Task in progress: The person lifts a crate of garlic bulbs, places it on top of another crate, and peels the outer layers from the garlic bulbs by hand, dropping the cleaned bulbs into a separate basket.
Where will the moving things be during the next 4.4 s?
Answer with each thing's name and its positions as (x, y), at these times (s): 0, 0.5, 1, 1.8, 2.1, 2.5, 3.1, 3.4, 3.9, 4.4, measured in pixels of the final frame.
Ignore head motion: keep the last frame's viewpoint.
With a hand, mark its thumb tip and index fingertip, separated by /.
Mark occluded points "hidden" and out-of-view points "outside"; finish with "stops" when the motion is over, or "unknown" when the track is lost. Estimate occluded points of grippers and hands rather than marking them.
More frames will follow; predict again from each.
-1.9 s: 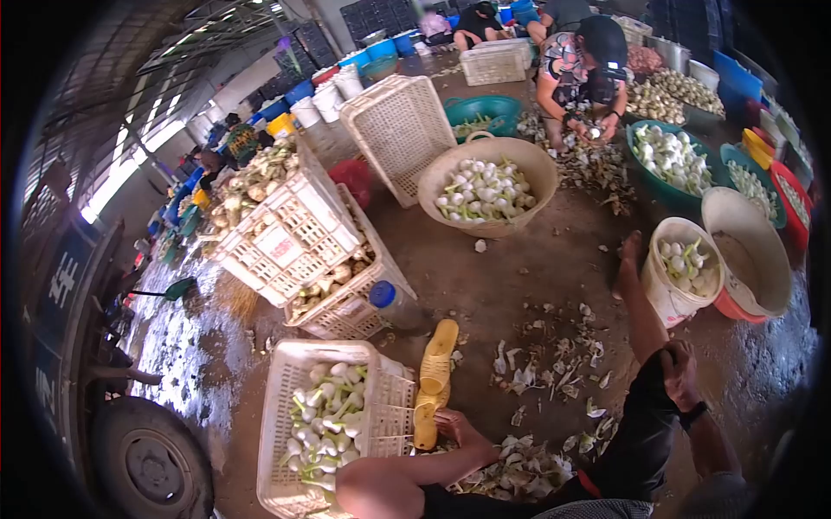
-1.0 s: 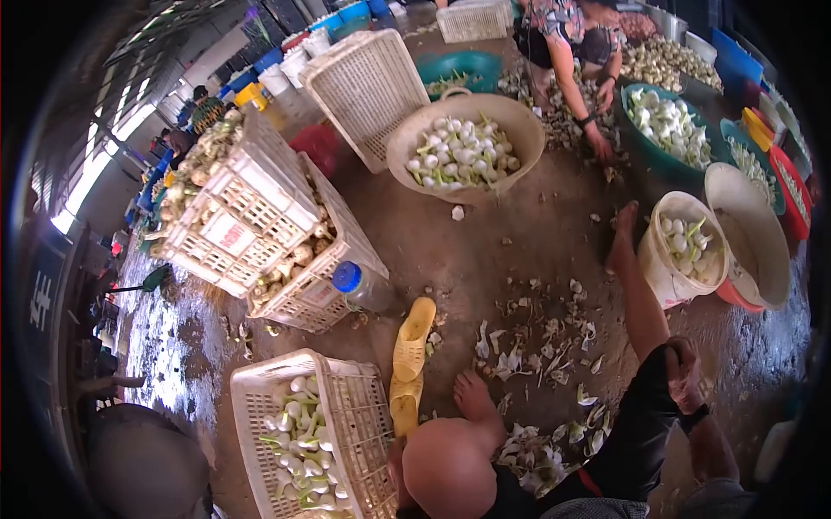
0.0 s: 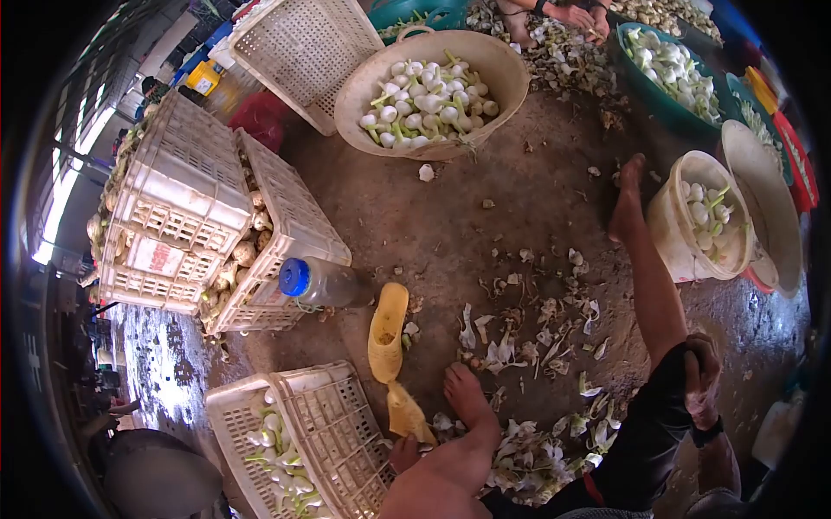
yellow slipper: (409, 415) (372, 383) (384, 378) (392, 385) (434, 351) (436, 229) stops
yellow slipper: (387, 332) (387, 332) (387, 332) (391, 326) (397, 311) (412, 203) (399, 206) stops
clear bottle with blue cap: (321, 283) (321, 283) (321, 283) (321, 283) (321, 283) (321, 283) (325, 281) (326, 288) (274, 343) (265, 356)
left hand: (459, 378)/(454, 372) (376, 396)/(368, 393) (377, 371)/(376, 351) (390, 365)/(393, 354) (414, 338)/(406, 331) (404, 204)/(389, 194) (310, 272)/(283, 258) (312, 284)/(284, 272) (267, 342)/(242, 329) (260, 354)/(241, 347)
right hand: (648, 189)/(644, 188) (632, 167)/(626, 171) (633, 154)/(624, 162) (693, 350)/(692, 339) (693, 355)/(692, 343) (696, 351)/(694, 341) (697, 349)/(695, 342) (697, 355)/(696, 341) (689, 349)/(686, 338) (693, 354)/(689, 349)

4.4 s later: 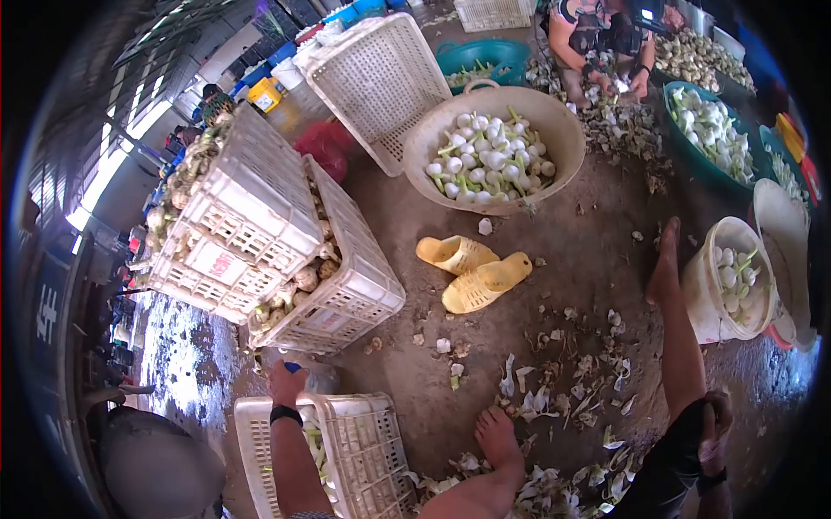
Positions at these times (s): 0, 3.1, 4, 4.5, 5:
clear bottle with blue cap: (309, 376) (287, 379) stops

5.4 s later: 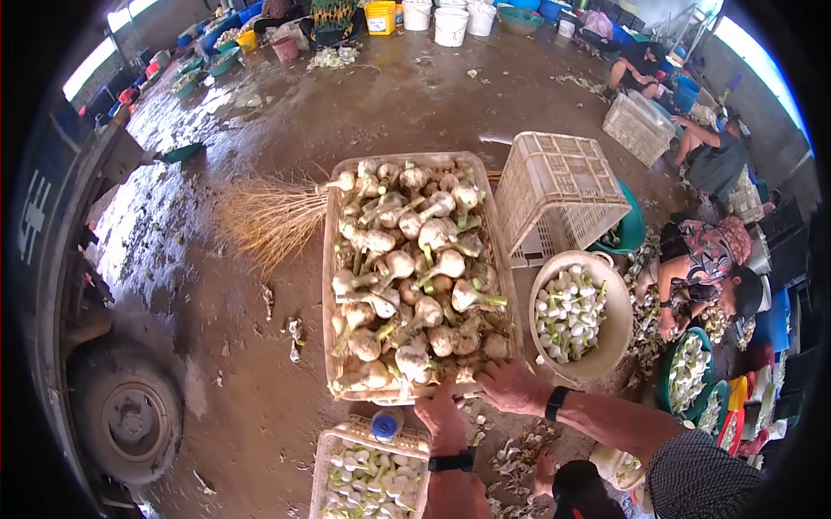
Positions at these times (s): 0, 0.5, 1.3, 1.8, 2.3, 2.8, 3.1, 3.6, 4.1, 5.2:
white crate heaped with unpeeled garlic: (418, 276) (415, 277) (417, 278) (412, 280) (414, 287) (418, 295) (418, 291) (424, 293) (424, 296) (451, 293)
left hand: (448, 379)/(448, 383) (446, 380)/(443, 381) (449, 378)/(445, 383) (452, 404)/(445, 400) (451, 401)/(443, 396) (445, 396)/(437, 392) (443, 391)/(440, 388) (437, 381)/(435, 386) (435, 378)/(430, 386) (430, 405)/(418, 413)
right hand: (484, 395)/(487, 380) (485, 395)/(487, 380) (484, 394)/(485, 379) (493, 385)/(483, 364) (435, 150)/(435, 143) (421, 164)/(429, 161) (420, 162)/(427, 158) (425, 163)/(425, 159) (406, 165)/(392, 159) (472, 159)/(466, 159)

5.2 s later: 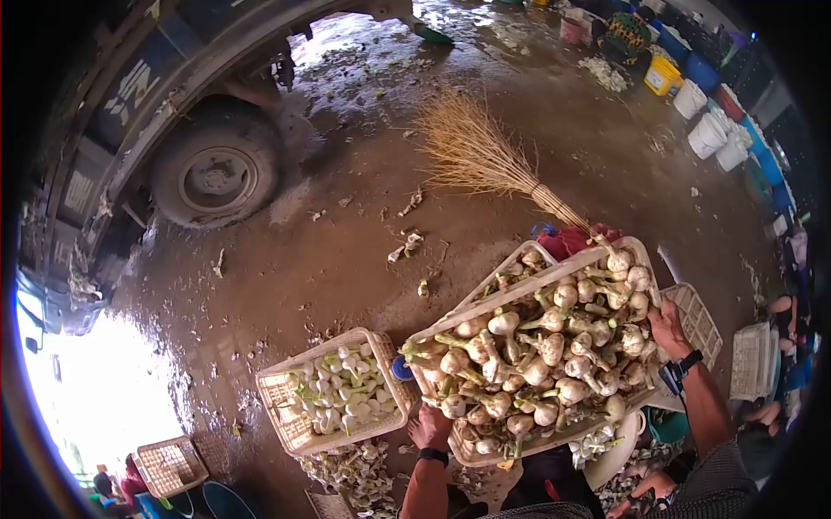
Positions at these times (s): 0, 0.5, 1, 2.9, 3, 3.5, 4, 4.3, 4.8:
white crate heaped with unpeeled garlic: (539, 353) (538, 348) (536, 350) (524, 414) (507, 415) (504, 422) (504, 429) (503, 432) (470, 462)
left hand: (447, 404)/(433, 399) (450, 412)/(439, 399) (444, 404)/(433, 401) (422, 476)/(432, 468) (413, 484)/(421, 480) (415, 490)/(427, 485) (419, 496)/(429, 492) (429, 504)/(432, 497) outside/(400, 509)
right hand: (651, 309)/(649, 303) (647, 298)/(642, 280) (650, 299)/(647, 283) (623, 372)/(626, 363) (610, 368)/(608, 359) (599, 364)/(597, 354) (601, 367)/(601, 359) (600, 369)/(603, 362) (559, 412)/(564, 407)

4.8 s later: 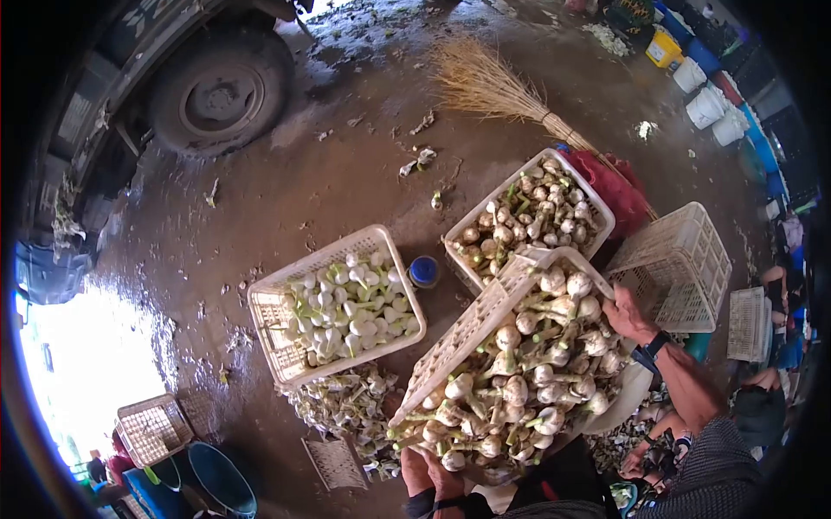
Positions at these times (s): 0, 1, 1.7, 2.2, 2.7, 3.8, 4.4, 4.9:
white crate heaped with unpeeled garlic: (513, 366) (481, 387) (462, 377) (462, 384) (465, 381) (457, 382) (470, 382) (474, 377)
left hand: (445, 456)/(425, 441) (390, 457)/(396, 448) (397, 425)/(387, 413) (375, 423)/(386, 415) (382, 426)/(388, 419) (352, 437)/(343, 427) (353, 435)/(351, 429) (346, 441)/(342, 434)
right hand: (605, 301)/(608, 296) (544, 362)/(548, 354) (520, 391)/(526, 384) (503, 391)/(510, 383) (506, 389)/(512, 382) (507, 392)/(511, 383) (504, 389)/(513, 381) (534, 388)/(540, 373)

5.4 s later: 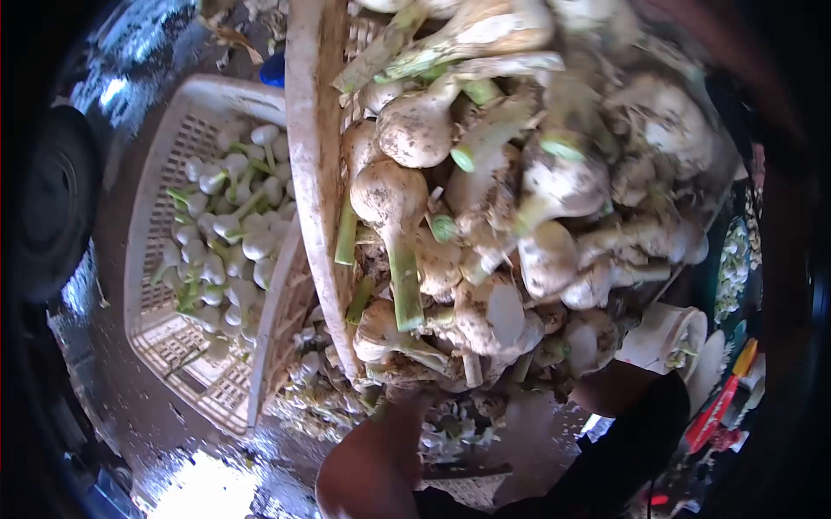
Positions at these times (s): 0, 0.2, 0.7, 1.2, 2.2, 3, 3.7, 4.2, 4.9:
white crate heaped with unpeeled garlic: (500, 182) (497, 181) (498, 247) stops
white crate of peeled garlic: (221, 253) (221, 253) (221, 253) (226, 295) (238, 331) (257, 361) stops
garlic bulb: hidden hidden hidden hidden (448, 440) outside (473, 501) (470, 499) outside
left hand: (407, 434)/(392, 426) (397, 429)/(380, 418) (393, 504)/(368, 493) (286, 473)/(263, 465) (293, 452)/(284, 445) outside/(479, 518) (471, 502)/(476, 498) (469, 499)/(474, 499) outside/(452, 511)

